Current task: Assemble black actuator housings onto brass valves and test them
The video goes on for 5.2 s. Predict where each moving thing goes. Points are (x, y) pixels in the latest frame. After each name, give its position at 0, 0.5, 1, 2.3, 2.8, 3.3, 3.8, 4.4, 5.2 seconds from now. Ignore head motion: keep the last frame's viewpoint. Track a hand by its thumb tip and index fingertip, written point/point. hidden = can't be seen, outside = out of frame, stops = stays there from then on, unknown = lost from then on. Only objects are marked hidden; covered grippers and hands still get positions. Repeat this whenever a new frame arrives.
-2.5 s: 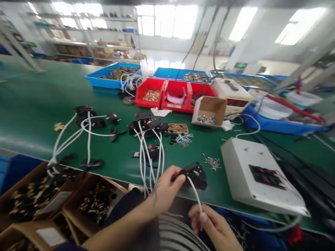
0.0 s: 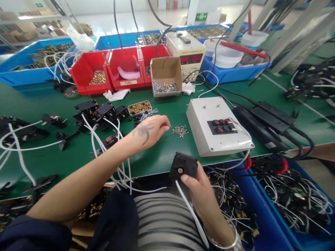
black actuator housing with white cable: (184, 171) (187, 171) (185, 173) (186, 170) (184, 168) (185, 169) (185, 170) (188, 169) (190, 165)
left hand: (168, 128)/(169, 130) (167, 129)/(171, 133) (176, 160)/(179, 165) (170, 131)/(174, 132) (171, 131)/(176, 133) (180, 136)/(182, 138) (180, 162)/(180, 168) (180, 136)/(184, 139) (179, 174)/(184, 175)
right hand: (180, 173)/(180, 160) (184, 176)/(183, 163) (180, 175)/(180, 161) (183, 173)/(181, 161) (181, 173)/(179, 160) (181, 173)/(180, 161) (180, 174)/(178, 162) (185, 172)/(183, 162) (186, 168)/(185, 159)

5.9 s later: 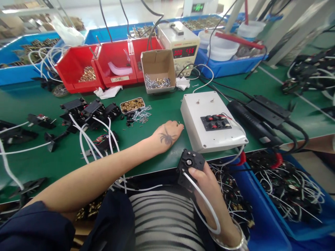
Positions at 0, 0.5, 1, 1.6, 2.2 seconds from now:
black actuator housing with white cable: (191, 166) (188, 167) (180, 167) (179, 170) (175, 168)
left hand: (175, 132)/(178, 134) (185, 167)/(185, 170) (175, 174)/(177, 178) (174, 140)/(175, 138) (173, 176)/(178, 160)
right hand: (187, 165)/(186, 157) (182, 166)/(180, 158) (177, 168)/(173, 161) (179, 169)/(174, 163) (175, 171)/(171, 162)

